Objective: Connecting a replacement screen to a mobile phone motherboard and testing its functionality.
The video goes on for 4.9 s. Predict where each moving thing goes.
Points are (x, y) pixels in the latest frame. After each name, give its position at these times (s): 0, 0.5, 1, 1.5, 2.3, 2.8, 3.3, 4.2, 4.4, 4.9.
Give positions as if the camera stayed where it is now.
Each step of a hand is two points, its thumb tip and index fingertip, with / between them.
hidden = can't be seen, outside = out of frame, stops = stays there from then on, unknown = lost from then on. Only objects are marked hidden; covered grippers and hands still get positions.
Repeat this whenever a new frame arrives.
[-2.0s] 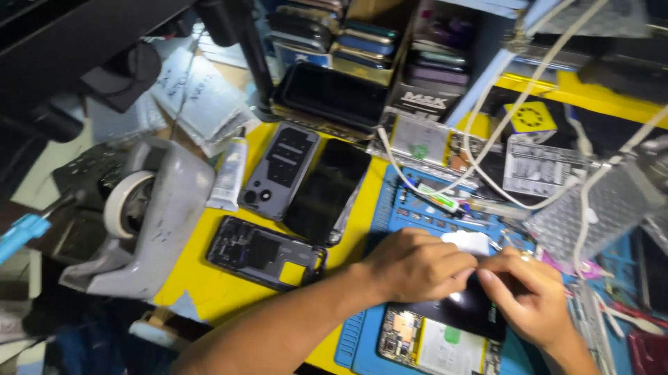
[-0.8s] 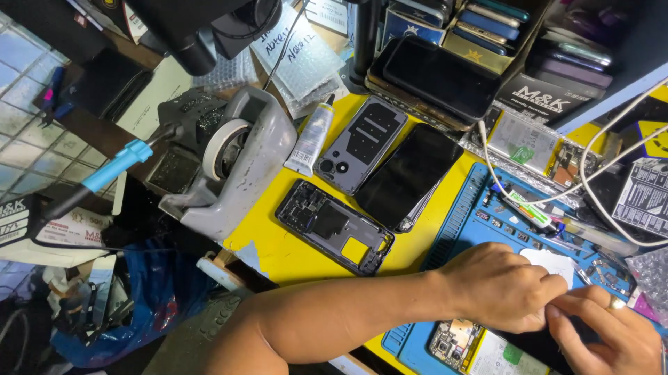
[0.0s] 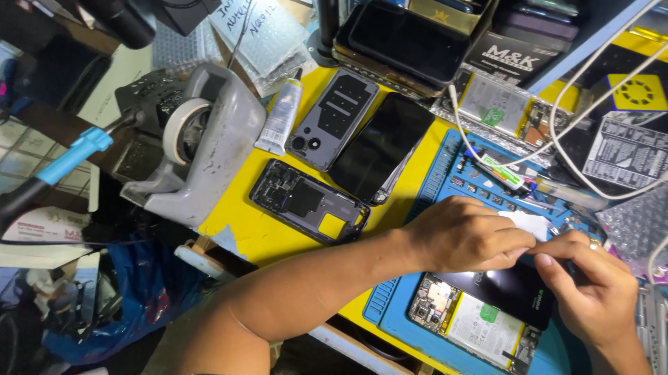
left hand: (518, 245)/(527, 244) (514, 229)/(527, 229) (506, 202)/(513, 201) (509, 214)/(511, 214) (507, 228)/(503, 230) (514, 243)/(513, 229) (508, 223)/(509, 216) (507, 231)/(513, 214) (512, 231)/(514, 213) (505, 232)/(517, 233)
right hand: (540, 254)/(534, 259) (553, 239)/(546, 243) (561, 236)/(559, 227) (543, 250)/(528, 238) (551, 241)/(535, 232) (595, 228)/(581, 215) (582, 231)/(568, 219) (593, 231)/(580, 219) (601, 230)/(588, 219) (571, 241)/(577, 229)

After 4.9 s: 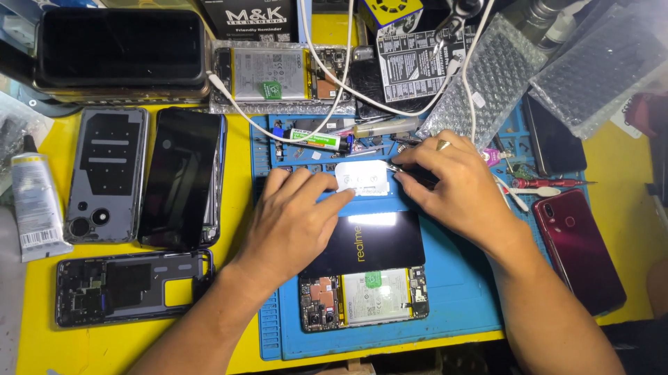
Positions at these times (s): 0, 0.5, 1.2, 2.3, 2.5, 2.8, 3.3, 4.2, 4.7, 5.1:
left hand: (338, 201)/(348, 195) (333, 206)/(353, 193) (330, 205)/(352, 193) (415, 294)/(415, 278) (414, 289)/(415, 277) (401, 287)/(413, 276) (354, 223)/(366, 219) (305, 190)/(310, 187) stops
right hand: (401, 173)/(398, 161) (402, 176)/(397, 166) (406, 164)/(404, 155) (408, 154)/(411, 154) (406, 157)/(409, 154) (406, 156)/(409, 156) (404, 153)/(404, 154) (391, 163)/(393, 165) stops

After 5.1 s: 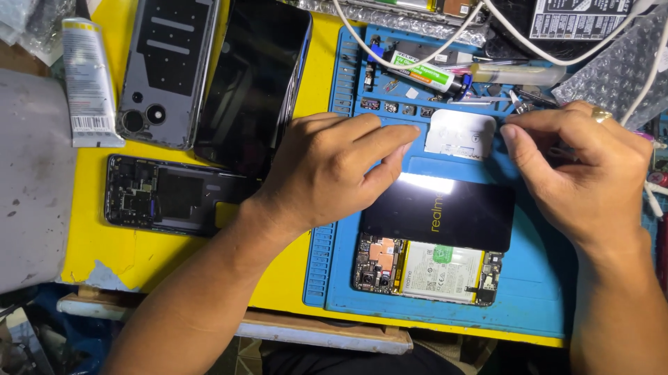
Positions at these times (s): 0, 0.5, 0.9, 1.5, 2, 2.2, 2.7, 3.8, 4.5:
right hand: (512, 124)/(516, 128) (511, 123)/(514, 128) (510, 127)/(512, 132) (510, 130)/(512, 131) (515, 129)/(517, 125) (519, 129)/(519, 126) (529, 122)/(533, 117) (521, 126)/(524, 121) (524, 125)/(526, 120)

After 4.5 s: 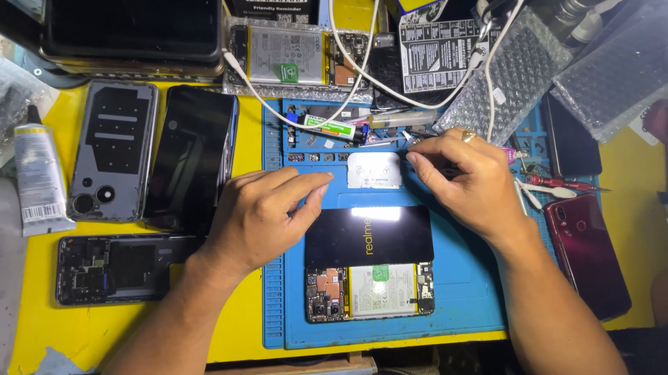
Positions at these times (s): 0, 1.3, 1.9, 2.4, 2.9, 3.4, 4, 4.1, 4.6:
thin white pry card: (374, 171) (367, 165) (345, 164) (331, 156) (332, 154) (318, 157) (314, 153) (315, 158) (324, 149)
small dark metal pry blade: hidden hidden (349, 185) (349, 185) (333, 180) (356, 180) (321, 156) (314, 152) (316, 145)
left hand: (319, 185)/(328, 180) (344, 205)/(350, 184) (316, 172)/(332, 170) (295, 163)/(310, 163) (299, 163)/(311, 163) (279, 157)/(290, 156) (296, 166)/(304, 159) (293, 169)/(301, 159) (298, 164)/(304, 162)
right hand: (413, 157)/(414, 153) (385, 184)/(386, 156) (373, 188)/(368, 168) (368, 182)/(366, 169) (352, 173)/(352, 175) (366, 181)/(373, 181) (336, 159)/(339, 158) (333, 161)/(332, 162) (432, 144)/(432, 143)

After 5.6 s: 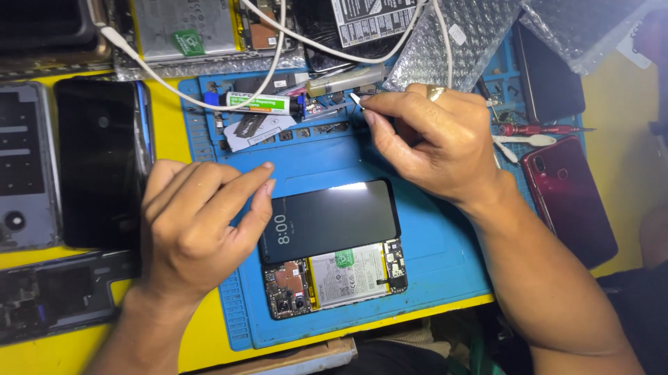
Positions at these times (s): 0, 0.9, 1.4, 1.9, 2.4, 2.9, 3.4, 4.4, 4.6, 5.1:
left hand: (265, 171)/(268, 170) (231, 157)/(231, 154) (235, 161)/(234, 160) (223, 156)/(224, 157) (235, 160)/(236, 157) (239, 162)/(241, 160) (270, 192)/(266, 178) (302, 270)/(312, 190) stops

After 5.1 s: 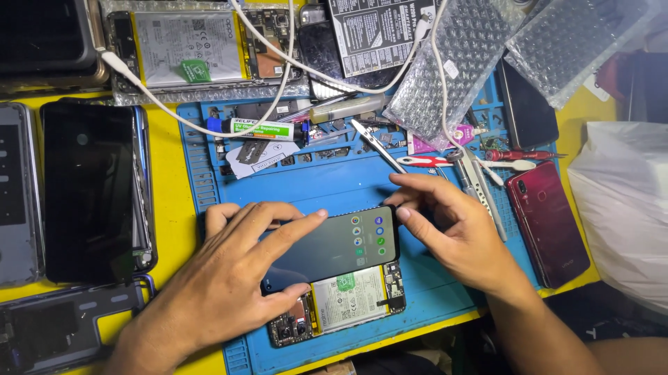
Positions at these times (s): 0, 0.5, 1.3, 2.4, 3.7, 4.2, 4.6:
left hand: (305, 289)/(322, 218) (305, 289)/(322, 218) (304, 290)/(321, 217) (291, 295)/(291, 315) (382, 273)/(384, 295) (395, 275)/(387, 279) (383, 263)/(379, 277)
right hand: (402, 216)/(392, 179) (395, 236)/(393, 178) (394, 251)/(398, 175) (452, 272)/(455, 262) (458, 281)/(458, 272) (469, 284)/(466, 277) (474, 285)/(471, 276)

